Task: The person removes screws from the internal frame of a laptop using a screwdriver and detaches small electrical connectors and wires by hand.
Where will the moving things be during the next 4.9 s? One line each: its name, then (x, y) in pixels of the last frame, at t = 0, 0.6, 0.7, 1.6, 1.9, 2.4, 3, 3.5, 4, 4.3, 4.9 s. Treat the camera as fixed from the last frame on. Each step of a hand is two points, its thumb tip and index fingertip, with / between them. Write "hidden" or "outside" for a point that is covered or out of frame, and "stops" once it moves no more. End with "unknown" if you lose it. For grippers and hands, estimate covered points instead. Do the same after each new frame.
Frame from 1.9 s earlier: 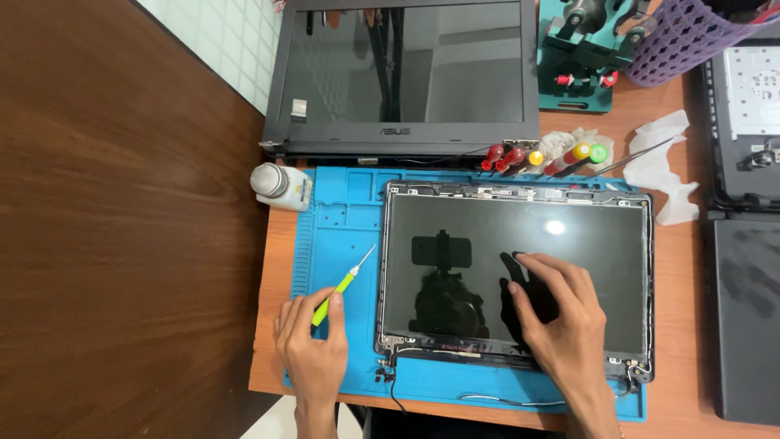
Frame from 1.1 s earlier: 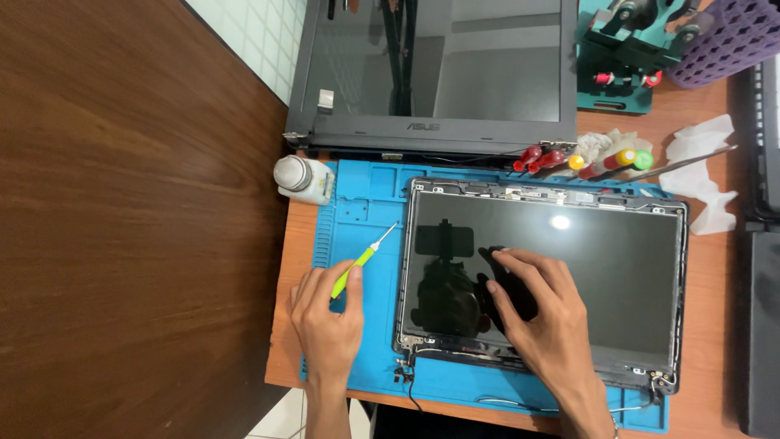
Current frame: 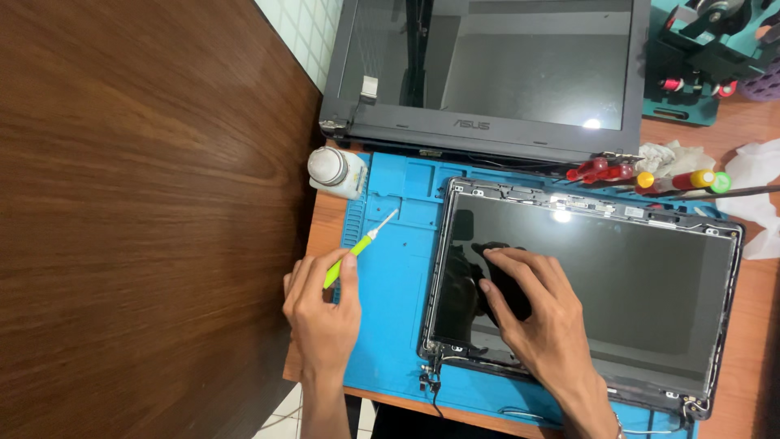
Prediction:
lime green precision screwdriver: (360, 248) (418, 297) (418, 297) (419, 310) (418, 314) (414, 223) (439, 179) (438, 175) (439, 174) hidden hidden
left hand: (351, 258)/(346, 253) (399, 296)/(394, 299) (399, 297)/(395, 301) (412, 313)/(403, 307) (413, 318)/(405, 310) (414, 224)/(400, 226) (447, 176)/(433, 176) (444, 174)/(432, 172) (446, 175)/(436, 171) (453, 170)/(442, 168) (464, 172)/(438, 174)
right hand: (484, 285)/(489, 251) (473, 293)/(472, 272) (474, 291)/(472, 274) (470, 302)/(468, 286) (466, 305)/(463, 283) (466, 286)/(469, 243) (445, 251)/(454, 198) (444, 248)/(451, 206) (443, 249)/(449, 203) (443, 246)/(450, 202) (457, 232)/(468, 184)

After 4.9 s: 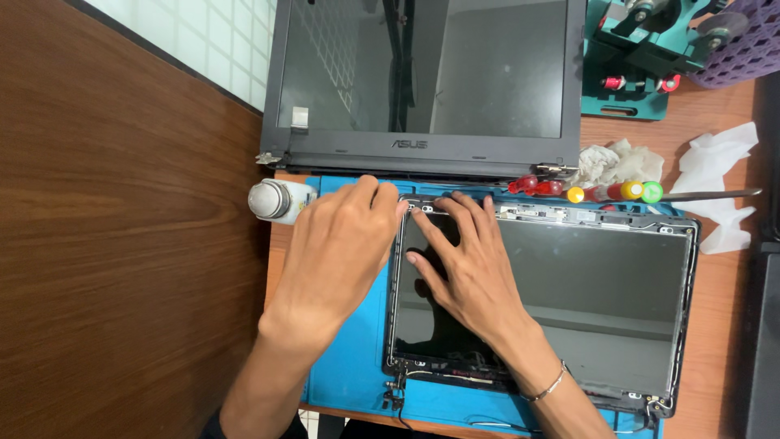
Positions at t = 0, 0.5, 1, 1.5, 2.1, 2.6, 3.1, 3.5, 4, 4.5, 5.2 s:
left hand: (403, 207)/(378, 211) (406, 218)/(379, 214) (385, 228)/(390, 210) (385, 233)/(392, 210) (391, 224)/(396, 206) (396, 232)/(404, 210) (395, 231)/(402, 207) (393, 230)/(397, 214) (388, 223)/(389, 215) (399, 229)/(402, 211) (398, 228)/(401, 207)

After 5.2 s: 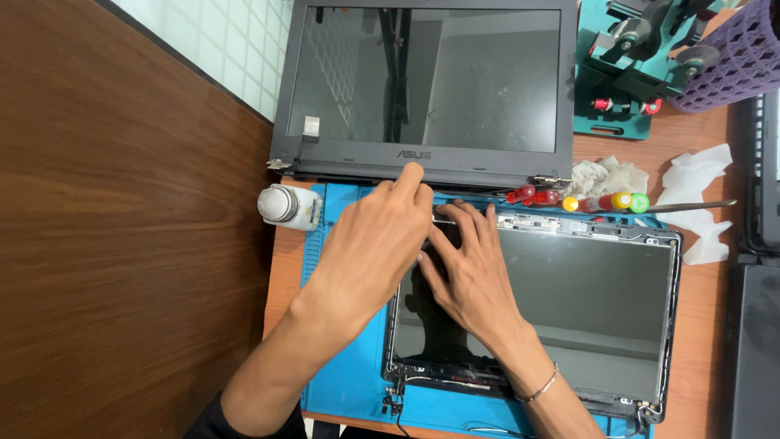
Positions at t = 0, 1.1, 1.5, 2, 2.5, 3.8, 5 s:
lime green precision screwdriver: hidden (342, 251) (310, 288) (301, 303) (310, 296) (327, 334) (328, 337)
tiny dark screw: hidden (363, 276) (363, 276) (363, 276) (363, 277) (383, 306) (384, 311)
left hand: (402, 232)/(406, 211) (350, 256)/(331, 256) (316, 291)/(306, 288) (306, 306)/(301, 302) (312, 301)/(309, 294) (329, 336)/(322, 330) (331, 341)/(324, 335)
right hand: (421, 257)/(425, 224) (418, 260)/(412, 220) (412, 264)/(408, 220) (376, 290)/(370, 270) (377, 290)/(369, 271) (380, 319)/(383, 312) (383, 321)/(385, 314)

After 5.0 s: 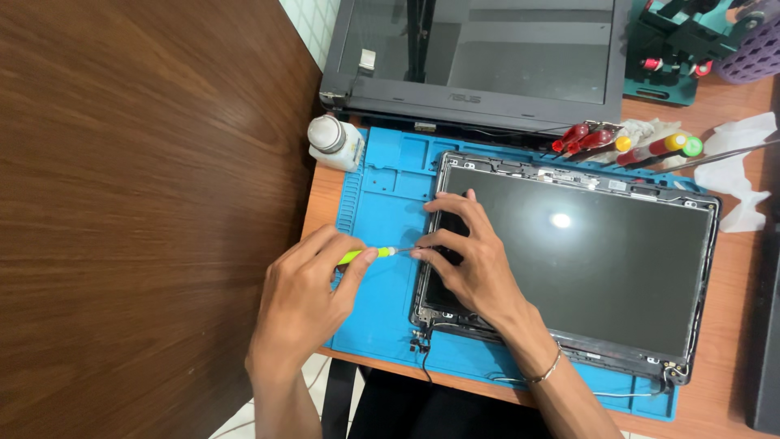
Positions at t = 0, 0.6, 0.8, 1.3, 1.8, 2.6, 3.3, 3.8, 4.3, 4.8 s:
lime green precision screwdriver: (367, 254) (387, 292) hidden hidden hidden (428, 320) (430, 322) (432, 323) (436, 333) (436, 330)
tiny dark screw: (416, 249) (419, 288) hidden hidden hidden hidden hidden hidden hidden hidden
left hand: (370, 257)/(362, 252) (402, 295)/(380, 295) (418, 314)/(395, 319) (431, 319)/(413, 324) (420, 345)/(436, 327) (429, 334)/(400, 340) (405, 357)/(416, 322) (432, 350)/(406, 354) (428, 352)/(434, 334) (420, 348)/(432, 333)
right hand: (415, 256)/(419, 248) (452, 288)/(448, 265) (461, 308)/(457, 292) (465, 341)/(450, 320) (467, 344)/(453, 321) (468, 337)/(448, 318) (472, 335)/(446, 322) (481, 334)/(448, 321) (484, 337)/(454, 326) (485, 336)/(454, 325)

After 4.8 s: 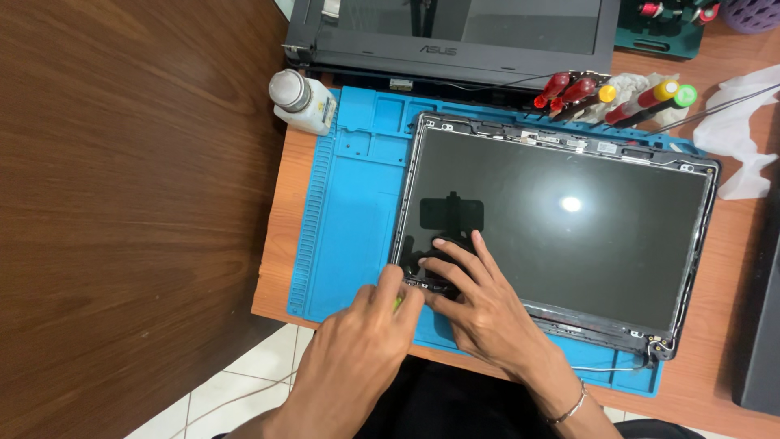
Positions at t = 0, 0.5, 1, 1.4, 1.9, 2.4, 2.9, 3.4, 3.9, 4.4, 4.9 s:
lime green precision screwdriver: (399, 301) (382, 300) (366, 298) (355, 298) (367, 295) (382, 290) (386, 296) (388, 296) hidden hidden hidden
left hand: (382, 319)/(393, 303) (387, 319)/(392, 306) (357, 319)/(374, 296) (348, 318)/(363, 297) (356, 317)/(372, 293) (364, 315)/(385, 281) (367, 323)/(385, 299) (370, 320)/(386, 297) (374, 316)/(382, 299) (393, 308)/(374, 310) (391, 308)/(362, 310)
right hand: (457, 310)/(426, 298) (459, 310)/(420, 296) (458, 305)/(416, 292) (459, 305)/(414, 292) (462, 303)/(413, 287) (458, 303)/(415, 292) (458, 306)/(415, 292) (459, 307)/(417, 295) (458, 308)/(413, 294) stops

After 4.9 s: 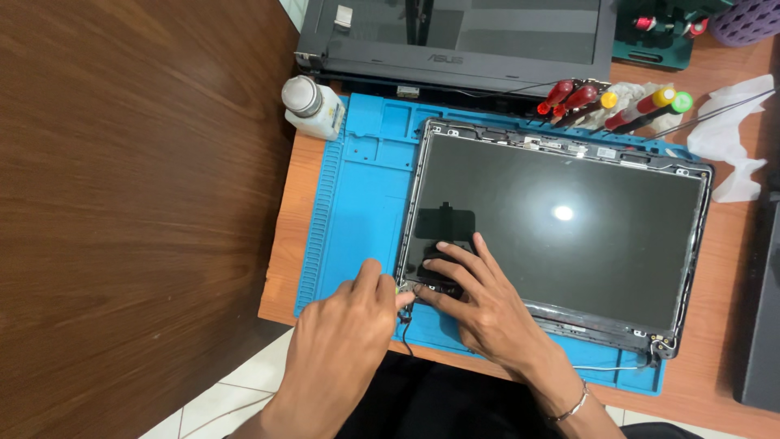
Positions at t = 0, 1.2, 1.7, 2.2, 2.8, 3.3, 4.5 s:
lime green precision screwdriver: hidden (384, 292) (381, 280) (337, 202) (330, 169) (316, 172) (377, 240)
left hand: (398, 309)/(369, 311) (382, 314)/(384, 288) (391, 291)/(359, 296) (339, 211)/(326, 199) (333, 176)/(320, 167) (315, 178)/(306, 171) (367, 246)/(354, 242)
right hand: (464, 304)/(417, 289) (468, 304)/(418, 290) (460, 305)/(419, 289) (420, 234)/(407, 193) (391, 182)/(365, 146) (387, 184)/(367, 145) (434, 234)/(433, 221)

